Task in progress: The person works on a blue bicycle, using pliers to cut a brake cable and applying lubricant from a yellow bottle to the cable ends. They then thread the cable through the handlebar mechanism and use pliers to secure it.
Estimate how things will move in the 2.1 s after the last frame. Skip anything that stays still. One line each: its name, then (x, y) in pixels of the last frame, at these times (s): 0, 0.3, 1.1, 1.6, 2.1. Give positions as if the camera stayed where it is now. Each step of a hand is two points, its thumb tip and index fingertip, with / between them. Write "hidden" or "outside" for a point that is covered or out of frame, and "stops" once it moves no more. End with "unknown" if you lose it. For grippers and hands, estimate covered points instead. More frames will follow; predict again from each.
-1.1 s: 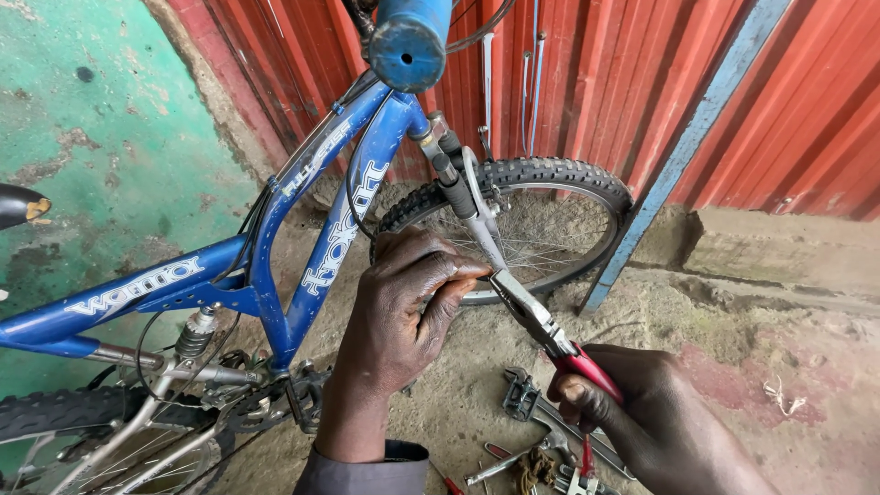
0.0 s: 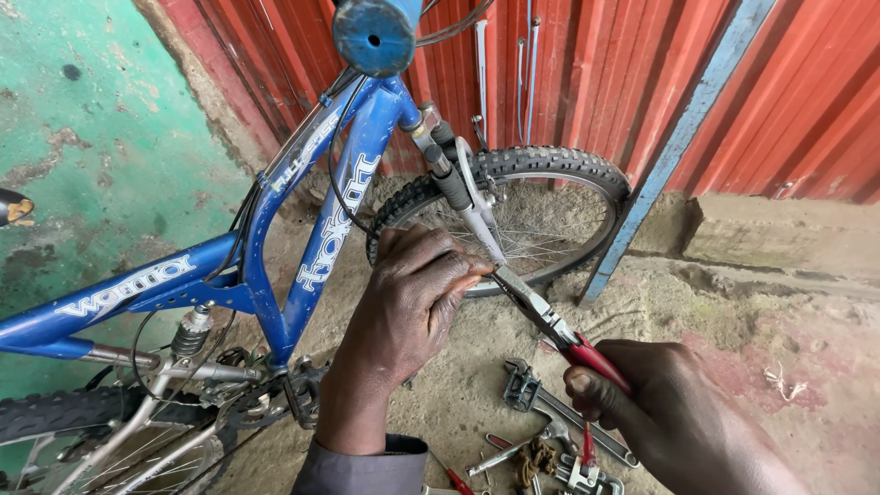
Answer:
right hand: (570, 377)/(592, 414) (571, 378)/(611, 412) (574, 372)/(586, 418) (572, 373)/(582, 418) (569, 375)/(583, 406)

